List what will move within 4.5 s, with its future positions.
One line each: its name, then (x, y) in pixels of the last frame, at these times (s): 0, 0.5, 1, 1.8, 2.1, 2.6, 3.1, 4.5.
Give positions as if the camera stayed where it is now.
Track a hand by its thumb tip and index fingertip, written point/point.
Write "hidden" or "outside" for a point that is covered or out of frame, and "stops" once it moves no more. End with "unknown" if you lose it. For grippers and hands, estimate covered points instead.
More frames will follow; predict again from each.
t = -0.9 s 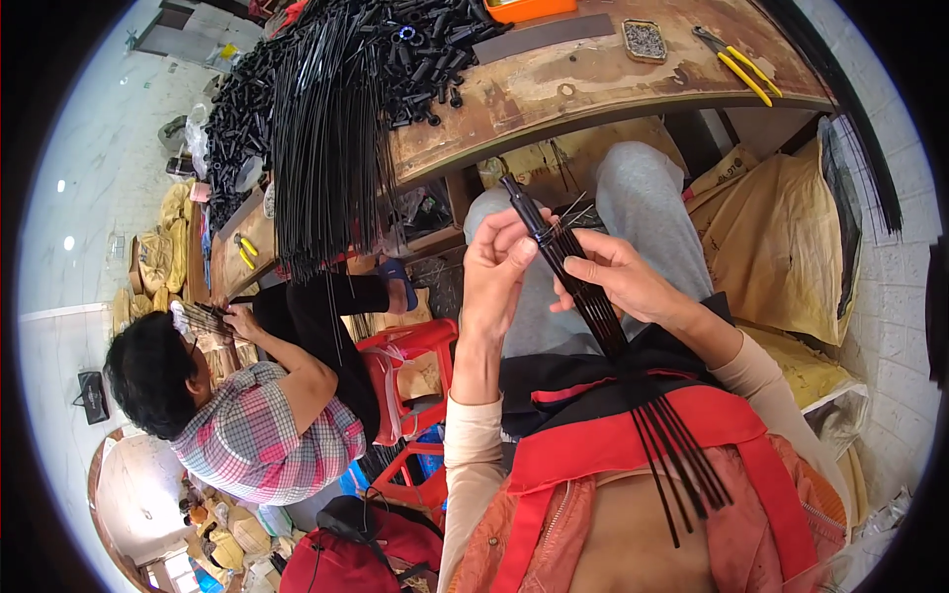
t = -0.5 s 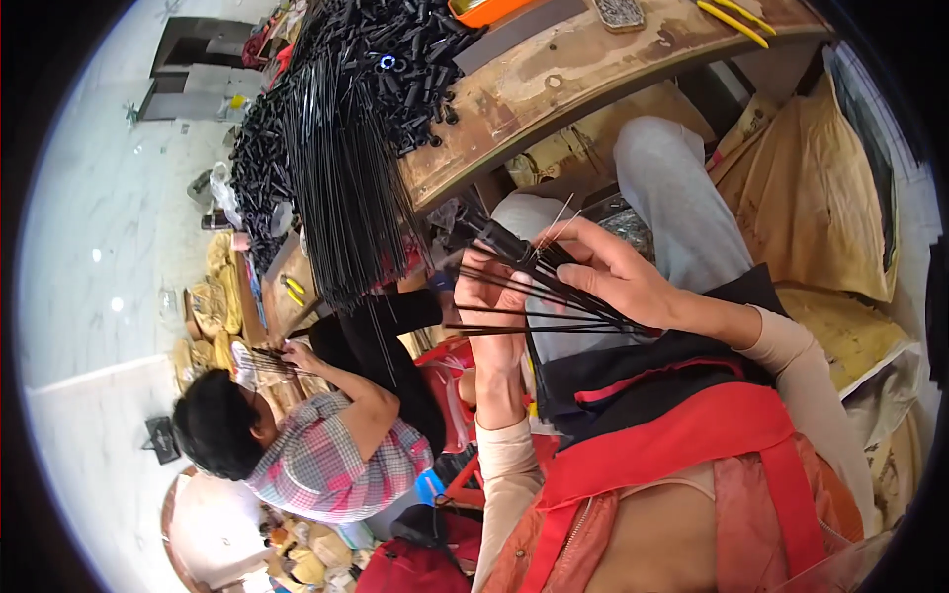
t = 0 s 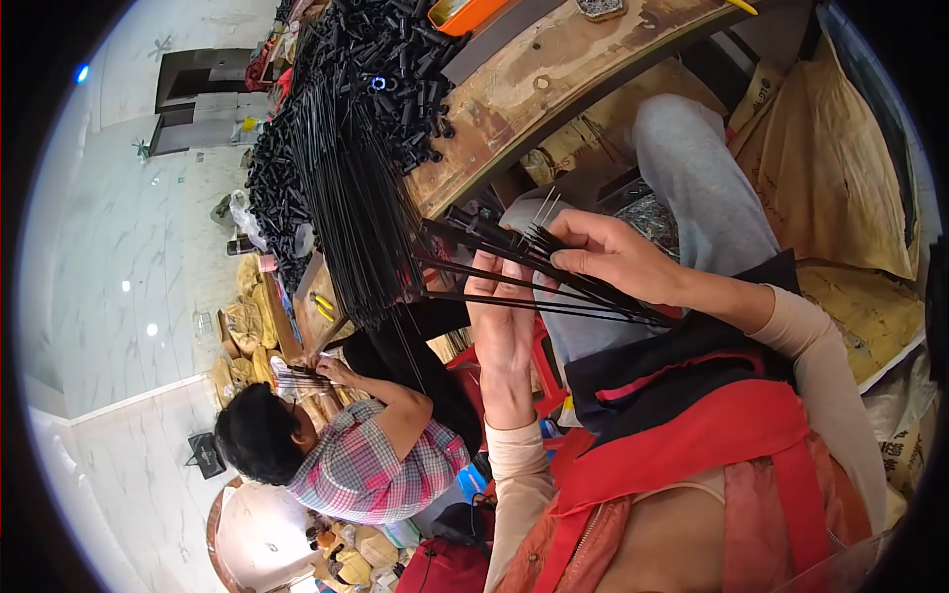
black umbrella rib assembly: (555, 271) (560, 263) (564, 267) (565, 266) (566, 268) (565, 266) (563, 241) (553, 266)
left hand: (510, 260)/(508, 232) (512, 260)/(510, 228) (519, 261)/(510, 226) (524, 255)/(516, 224) (529, 258)/(518, 223) (515, 251)/(515, 220) (510, 227)/(527, 197) (559, 240)/(542, 223)
right hand: (558, 262)/(546, 254) (559, 257)/(547, 254) (562, 262)/(560, 261) (562, 254)/(556, 254) (570, 258)/(570, 256) (564, 254)/(558, 257) (572, 227)/(562, 224) (568, 250)/(569, 243)

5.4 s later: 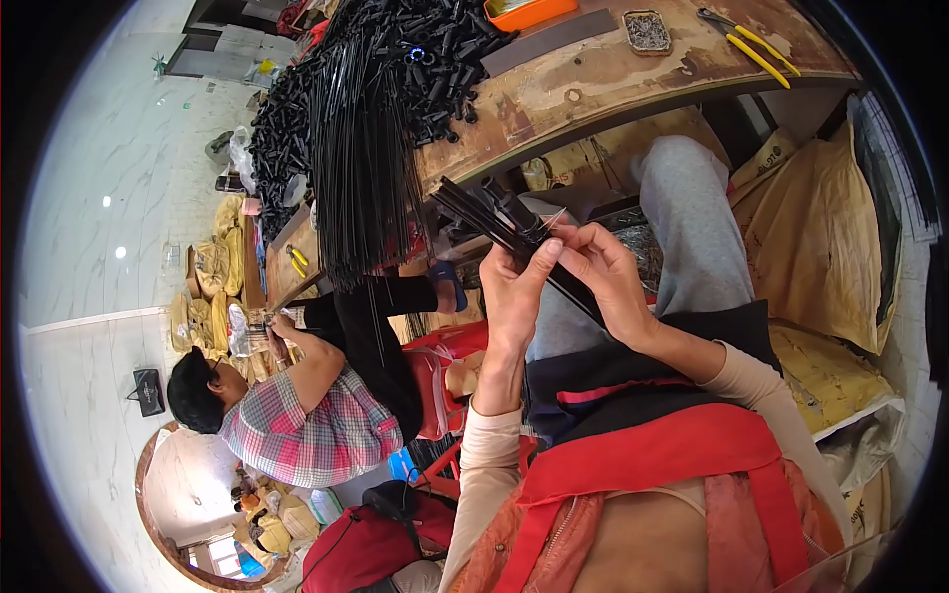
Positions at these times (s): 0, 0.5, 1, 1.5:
black umbrella rib assembly: (540, 258) (538, 263) (546, 270) (568, 255)
left hand: (557, 243)/(554, 222) (556, 246)/(539, 204) (555, 249)/(561, 243) (574, 229)/(586, 221)
right hand: (562, 252)/(567, 251) (564, 258)/(566, 260) (562, 256)/(531, 249) (580, 255)/(560, 246)

